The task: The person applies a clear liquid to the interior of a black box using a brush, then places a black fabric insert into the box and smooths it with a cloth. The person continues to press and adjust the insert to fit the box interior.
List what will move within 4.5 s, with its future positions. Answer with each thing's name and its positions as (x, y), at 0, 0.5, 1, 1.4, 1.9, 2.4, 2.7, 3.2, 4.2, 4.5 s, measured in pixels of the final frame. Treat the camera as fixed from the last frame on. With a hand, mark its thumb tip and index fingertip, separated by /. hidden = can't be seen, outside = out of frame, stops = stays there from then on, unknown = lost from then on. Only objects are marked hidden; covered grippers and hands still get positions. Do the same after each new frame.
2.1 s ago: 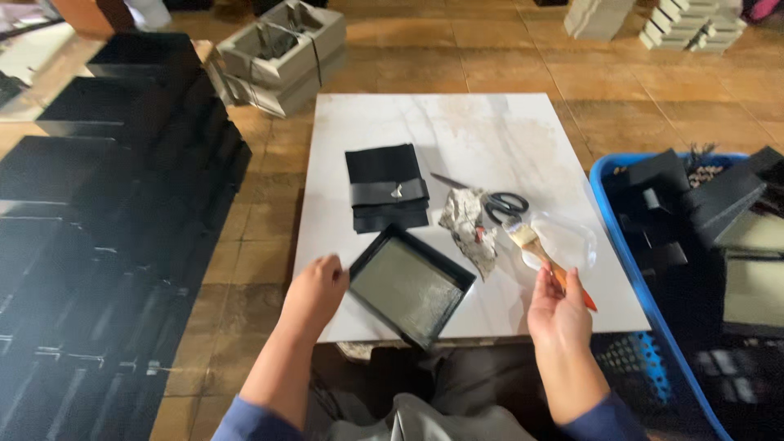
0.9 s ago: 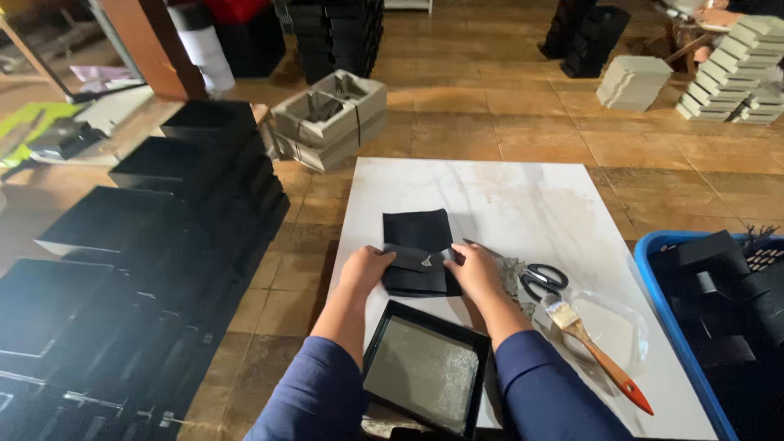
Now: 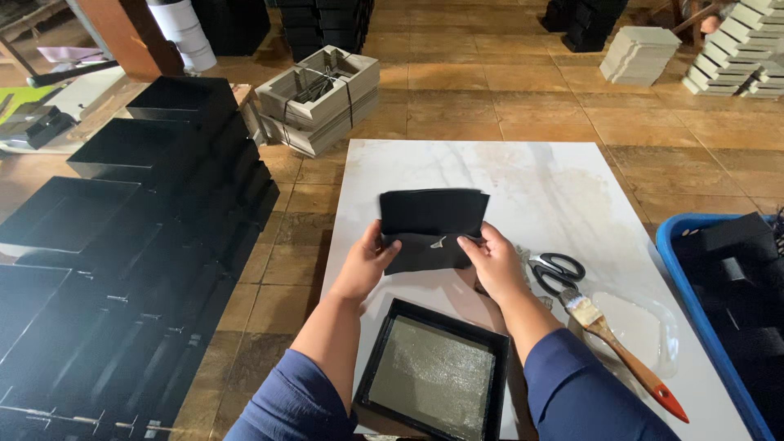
banded bundle of black sheets: (431, 229) (436, 232) (441, 231) (448, 238) (447, 242) (444, 245) (440, 257) (434, 249) (431, 307) (431, 307)
left hand: (403, 243)/(399, 224) (404, 255)/(394, 235) (407, 273)/(394, 233) (402, 254)/(387, 219) (401, 249)/(391, 231) (411, 251)/(404, 235) (407, 252)/(387, 230) (401, 258)/(378, 225) (391, 253)/(378, 233) (385, 241)/(381, 236)
right hand: (463, 240)/(464, 225) (462, 252)/(466, 225) (464, 251)/(464, 233) (474, 240)/(482, 219) (473, 238)/(476, 229) (463, 247)/(469, 238) (455, 247)/(469, 230) (458, 263)/(456, 235) (452, 273)/(450, 278) (455, 262)/(460, 265)

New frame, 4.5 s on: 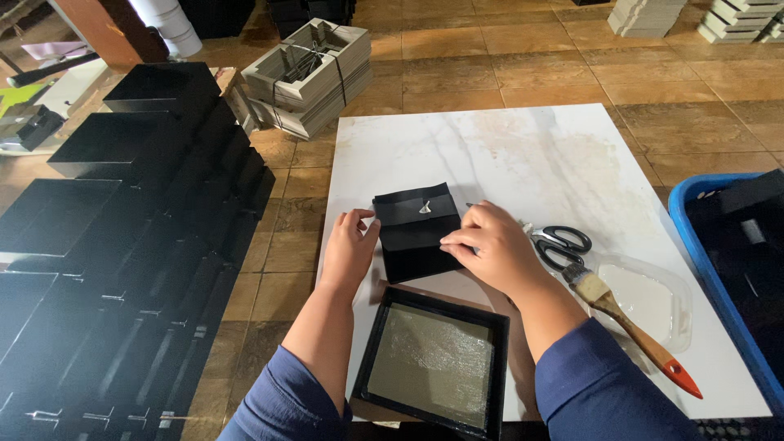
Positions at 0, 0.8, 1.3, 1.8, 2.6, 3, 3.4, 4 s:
shallow black box: (432, 360) (432, 360) (433, 367) (448, 361) stops
black liner sheet: (423, 254) (421, 221) (444, 232) (460, 369) (451, 368) stops
left hand: (374, 222)/(370, 217) (384, 229)/(369, 204) (373, 364)/(372, 329) (373, 378)/(373, 345) (377, 381)/(374, 349) stops
right hand: (446, 241)/(451, 244) (458, 227)/(456, 195) (503, 251)/(500, 226) (516, 377)/(503, 340) (503, 370)/(489, 332) (508, 370)/(491, 333) (512, 371)/(497, 329) (494, 370)/(481, 337)

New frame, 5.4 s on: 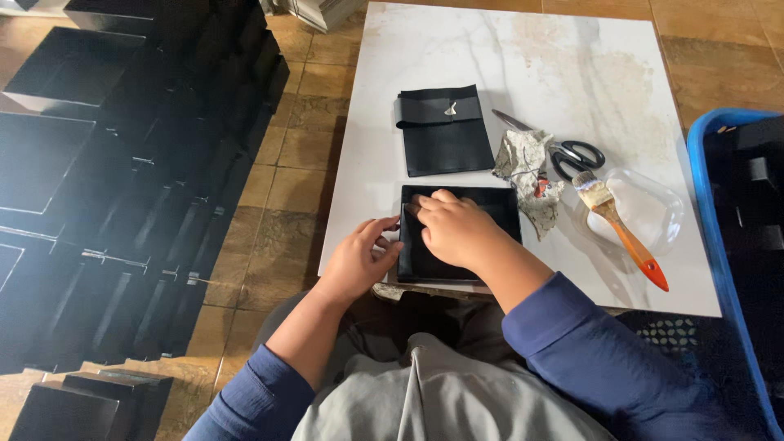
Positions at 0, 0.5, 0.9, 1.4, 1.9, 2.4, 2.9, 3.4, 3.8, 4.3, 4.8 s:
shallow black box: (459, 235) (461, 235) (460, 236) (457, 239) (452, 243) (454, 243) (457, 244) (438, 243) (443, 239) (457, 243) (458, 239)
crumpled stained cloth: (527, 174) (527, 174) (527, 174) (527, 174) (527, 174) (527, 174) (527, 174) (527, 174) (515, 190) (435, 182) (410, 226)
left hand: (401, 248)/(398, 222) (402, 247)/(399, 220) (401, 250)/(410, 224) (416, 211)/(419, 184) (417, 213)/(416, 188) (417, 206)/(416, 179) (415, 296)/(422, 268) (378, 271)/(400, 251) (379, 234)/(389, 204) (389, 219)/(408, 197) (387, 221)/(406, 198)
right hand: (424, 230)/(426, 227) (422, 295)/(438, 287) (448, 288)/(491, 248) (510, 219)/(498, 198) (491, 236)/(503, 212) (486, 240)/(501, 213) (476, 313)/(484, 280) (484, 242)/(477, 236) (513, 173)/(506, 164) (434, 218)/(433, 219) (429, 249)/(429, 258)

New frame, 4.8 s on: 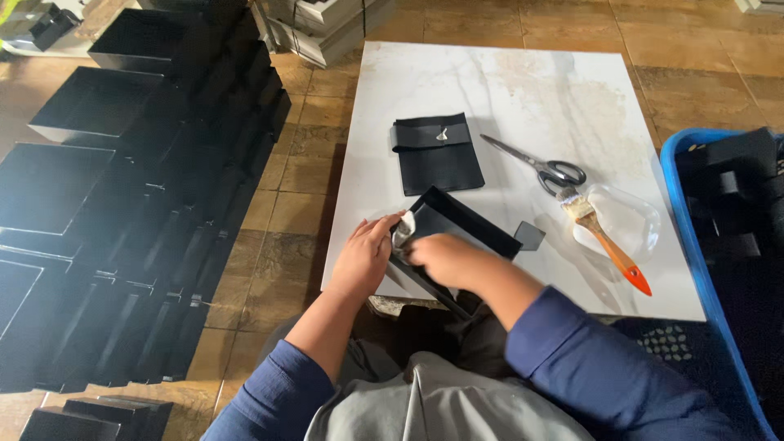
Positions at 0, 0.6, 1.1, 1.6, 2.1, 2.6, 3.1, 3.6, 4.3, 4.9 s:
shallow black box: (451, 251) (452, 251) (451, 251) (450, 252) (446, 248) (430, 258) (423, 255) (417, 250) (422, 259) (422, 259)
crumpled stained cloth: (405, 234) (419, 223) (458, 205) (424, 203) (436, 268) (466, 262) (461, 270) (431, 226) (456, 233) (459, 226)
left hand: (384, 235)/(402, 214) (387, 233)/(404, 215) (384, 233)/(402, 211) (383, 233)/(401, 212) (380, 240)/(403, 207) (431, 293)/(457, 281) (414, 301)/(418, 297) (392, 249)/(408, 245) (418, 238)/(427, 231) (437, 240)/(435, 238)
right hand: (425, 262)/(425, 270) (424, 249)/(431, 257) (446, 233)/(450, 232) (431, 230)/(430, 236) (465, 278)/(451, 285) (458, 210)/(459, 204) (456, 209)/(450, 199) (458, 207)/(452, 196) (454, 206)/(450, 200) (451, 205)/(448, 204)

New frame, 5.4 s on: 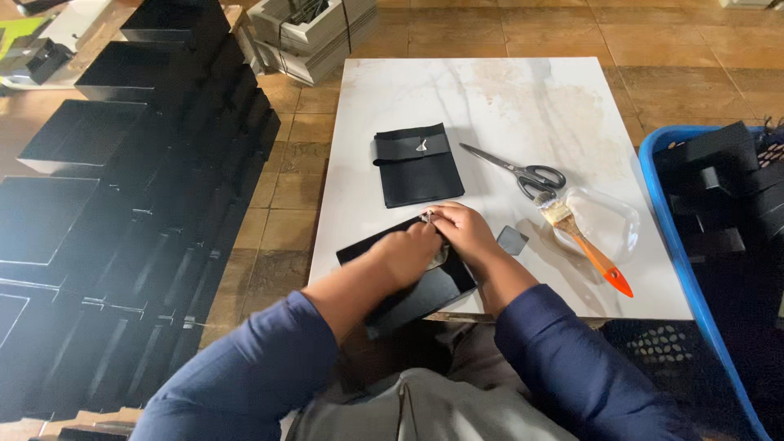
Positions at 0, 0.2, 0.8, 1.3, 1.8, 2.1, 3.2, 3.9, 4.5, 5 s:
shallow black box: (407, 274) (408, 278) (406, 277) (408, 275) (408, 264) (402, 257) stops
crumpled stained cloth: (436, 244) (435, 248) (429, 252) (448, 273) (428, 222) (379, 260) (435, 241) (398, 235) (391, 284) (403, 237)
left hand: (427, 252)/(429, 245) (423, 254)/(423, 247) (421, 255)/(422, 245) (432, 276)/(453, 273) (417, 250)/(421, 247) (357, 264)/(349, 258) (429, 236)/(420, 240) (375, 245)/(374, 248) (371, 285)/(364, 288) (376, 244)/(378, 238)

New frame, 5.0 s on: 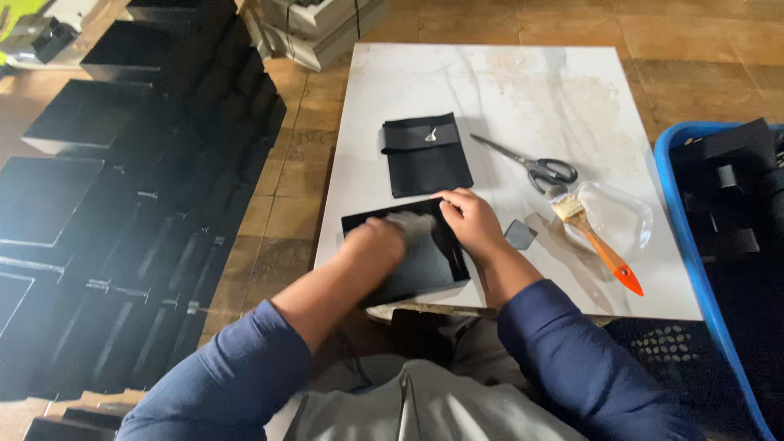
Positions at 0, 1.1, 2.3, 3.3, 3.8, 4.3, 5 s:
shallow black box: (405, 251) (399, 255) (420, 277) (430, 262) (432, 261) (434, 259) (434, 255)
crumpled stained cloth: (410, 228) (406, 242) (466, 167) stops
small gray scraper card: (519, 234) (519, 234) hidden (457, 270) (413, 227) (407, 225) (395, 220)
left hand: (383, 234)/(384, 228) (399, 275)/(392, 250) (384, 240)/(387, 206) (387, 233)/(386, 203) (387, 234)/(387, 202) (376, 229)/(389, 208) (381, 233)/(384, 205)
right hand: (442, 206)/(434, 197) (403, 272)/(392, 228) (435, 267)/(445, 281) (464, 276)/(473, 278) (420, 229)/(425, 231) (416, 231)/(423, 231) (400, 227)/(416, 233)

